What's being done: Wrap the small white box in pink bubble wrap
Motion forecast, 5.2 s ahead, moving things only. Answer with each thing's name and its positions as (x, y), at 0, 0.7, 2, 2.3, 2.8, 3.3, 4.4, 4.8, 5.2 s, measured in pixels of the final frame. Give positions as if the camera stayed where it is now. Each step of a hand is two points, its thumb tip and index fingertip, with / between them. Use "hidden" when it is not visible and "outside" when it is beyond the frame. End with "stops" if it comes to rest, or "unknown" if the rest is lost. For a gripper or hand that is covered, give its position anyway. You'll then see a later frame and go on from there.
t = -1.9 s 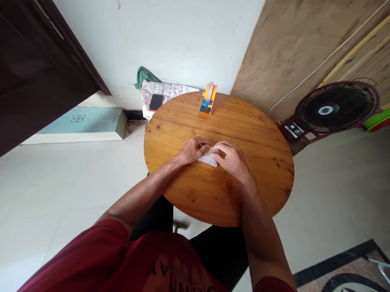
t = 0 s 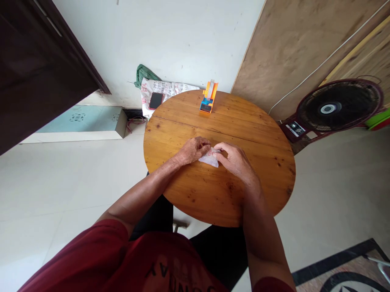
left hand: (208, 147)/(211, 148) (209, 148)/(211, 150) (208, 145)/(210, 147) (203, 144)/(208, 144) (205, 145)/(209, 146) (206, 144)/(209, 146) (214, 154)/(211, 156) (209, 142)/(203, 147) (214, 146)/(211, 145)
right hand: (217, 154)/(213, 153) (217, 154)/(214, 154) (221, 152)/(217, 150) (224, 151)/(219, 151) (216, 153)/(214, 154) (222, 144)/(219, 148) (239, 135)/(234, 137) (233, 138)/(231, 140) (219, 143)/(219, 144)

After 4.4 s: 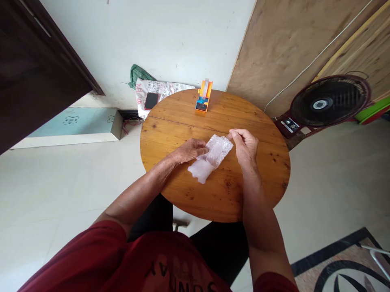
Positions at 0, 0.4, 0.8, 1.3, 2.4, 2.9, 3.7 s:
pink bubble wrap sheet: (210, 159) (206, 151) (207, 155) (210, 150) (212, 141) (206, 143) (210, 141)
small white box: hidden hidden hidden hidden (207, 154) (248, 148) (248, 148)
left hand: (211, 151)/(208, 154) (206, 141)/(200, 145) (210, 144)/(207, 143) (205, 138)/(201, 139) unknown
right hand: (234, 132)/(230, 134) (228, 136)/(226, 137) (215, 141)/(215, 142) (225, 136)/(224, 140) (237, 131)/(237, 134) (244, 131)/(243, 128) (222, 137)/(219, 150)

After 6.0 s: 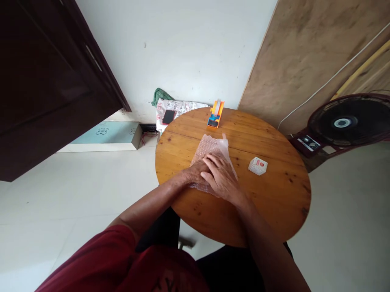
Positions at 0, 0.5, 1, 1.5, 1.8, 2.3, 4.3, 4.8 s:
small white box: (258, 166) (258, 166) (258, 166) (258, 166) (258, 166) (258, 166) (214, 161) (227, 157)
left hand: (218, 181)/(224, 165) (221, 182)/(225, 161) (220, 185)/(222, 162) stops
right hand: (204, 172)/(202, 159) (227, 159)/(230, 151) (228, 157)/(231, 150) (228, 157)/(232, 149) (228, 157)/(231, 149) (228, 158)/(231, 150) (215, 160)/(217, 153) (226, 158)/(228, 151)

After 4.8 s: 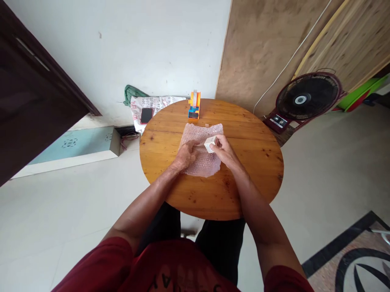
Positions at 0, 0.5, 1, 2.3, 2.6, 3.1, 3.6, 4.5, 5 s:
small white box: (211, 144) (204, 147) (203, 149) (202, 149) (203, 149) (203, 149) (204, 150) (205, 152) hidden
left hand: (197, 153)/(202, 145) (194, 151)/(198, 142) (193, 151)/(199, 142) (194, 149)/(198, 142) (198, 166)/(198, 157) (197, 159)/(198, 162) (201, 146)/(198, 147) stops
right hand: (210, 146)/(211, 139) (207, 154)/(205, 143) (207, 155)/(203, 143) (214, 152)/(210, 144) (215, 151)/(209, 145) (215, 143)/(211, 147) (215, 146)/(213, 146) (214, 146)/(214, 143) (206, 149)/(204, 151)

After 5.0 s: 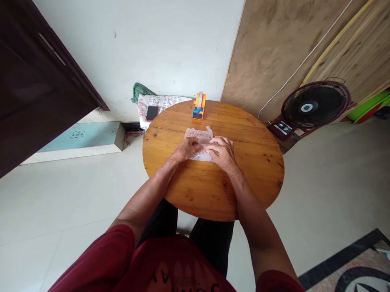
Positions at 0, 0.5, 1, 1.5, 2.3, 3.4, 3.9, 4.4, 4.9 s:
pink bubble wrap sheet: (202, 145) (198, 146) (199, 145) (201, 145) (206, 143) (210, 144) stops
left hand: (202, 148)/(198, 149) (186, 150)/(180, 152) (197, 150)/(189, 151) (197, 148)/(189, 135) (201, 156)/(206, 152) (204, 158)/(207, 157) (206, 158)/(210, 157) (207, 158)/(210, 159) (208, 155)/(208, 156)
right hand: (208, 149)/(205, 151) (208, 149)/(204, 150) (208, 149)/(204, 149) (207, 149)/(204, 149) (208, 149)/(205, 148) (217, 152)/(220, 151) (213, 146)/(215, 141) (214, 143)/(216, 134) (215, 150)/(212, 136)

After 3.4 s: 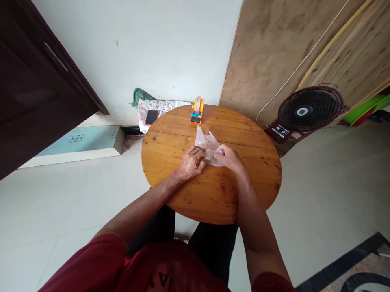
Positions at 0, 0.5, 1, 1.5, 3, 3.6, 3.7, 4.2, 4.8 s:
right hand: (215, 155)/(218, 154) (211, 149)/(213, 145) (211, 146)/(214, 138) (213, 153)/(210, 139) (216, 149)/(216, 150) (218, 147)/(213, 145) (218, 148)/(211, 144) (216, 147)/(213, 146) (221, 150)/(220, 152)

